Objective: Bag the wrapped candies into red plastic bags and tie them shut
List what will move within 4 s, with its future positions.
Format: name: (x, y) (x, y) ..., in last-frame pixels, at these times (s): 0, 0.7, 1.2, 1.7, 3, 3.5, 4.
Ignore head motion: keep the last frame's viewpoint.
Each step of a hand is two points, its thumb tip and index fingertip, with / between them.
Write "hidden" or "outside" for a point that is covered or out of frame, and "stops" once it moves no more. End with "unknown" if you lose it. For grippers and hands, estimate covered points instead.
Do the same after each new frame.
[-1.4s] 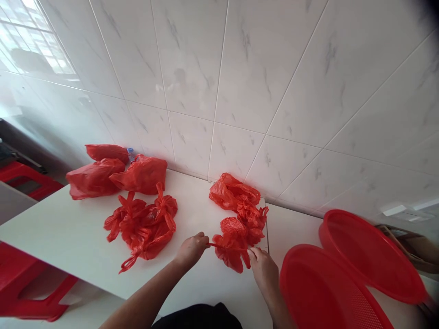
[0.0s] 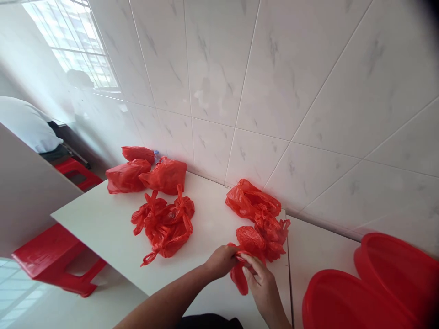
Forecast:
red plastic bag: (239, 272) (166, 215) (161, 213) stops
red plastic bag: (250, 239) (250, 239) (250, 248) (250, 270) (247, 266) (256, 280) (247, 278)
left hand: (237, 260)/(241, 266) (166, 204)/(168, 199) (214, 254)/(218, 233) (247, 270)/(245, 255) (208, 248)/(213, 241) (232, 263)/(231, 262) (215, 263)/(227, 247)
right hand: (244, 267)/(240, 255) (258, 289)/(254, 277) (260, 275)/(258, 265) (227, 313)/(218, 295) (284, 275)/(276, 264) unknown

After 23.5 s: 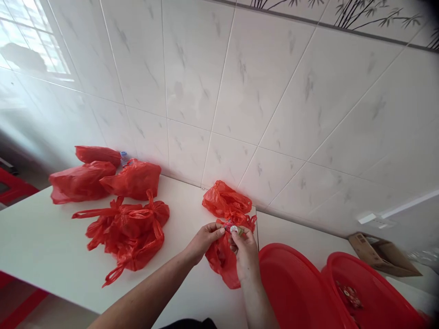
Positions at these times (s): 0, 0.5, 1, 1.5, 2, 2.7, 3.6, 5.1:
red plastic bag: (224, 258) (224, 258) (224, 258) (224, 258) (224, 258) (220, 252) (220, 241) (223, 263)
left hand: (226, 228)/(226, 232) (228, 229)/(225, 235) (226, 231)/(224, 234) (226, 235)/(226, 237) (226, 238)/(221, 243) (213, 238)/(211, 231) (196, 236)/(199, 216) (230, 239)/(236, 231)
right hand: (234, 230)/(237, 228) (236, 234)/(233, 236) (245, 232)/(232, 236) (234, 235)/(239, 225) (230, 236)/(231, 233) (238, 257)/(242, 243) (251, 242)/(251, 228) (226, 245)/(226, 235)

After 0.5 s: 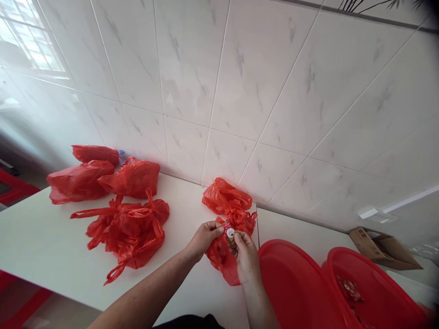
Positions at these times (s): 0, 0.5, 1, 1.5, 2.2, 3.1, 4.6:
red plastic bag: (224, 256) (224, 256) (224, 256) (224, 256) (220, 250) (220, 239) (223, 262)
left hand: (227, 227)/(225, 233) (225, 228)/(224, 232) (226, 233)/(226, 235) (226, 236)/(221, 241) (212, 236)/(211, 229) (195, 234)/(199, 214) (230, 237)/(236, 229)
right hand: (236, 232)/(233, 234) (244, 229)/(232, 234) (233, 233)/(239, 222) (230, 234)/(231, 231) (238, 254)/(242, 240) (251, 240)/(251, 225) (226, 244)/(226, 233)

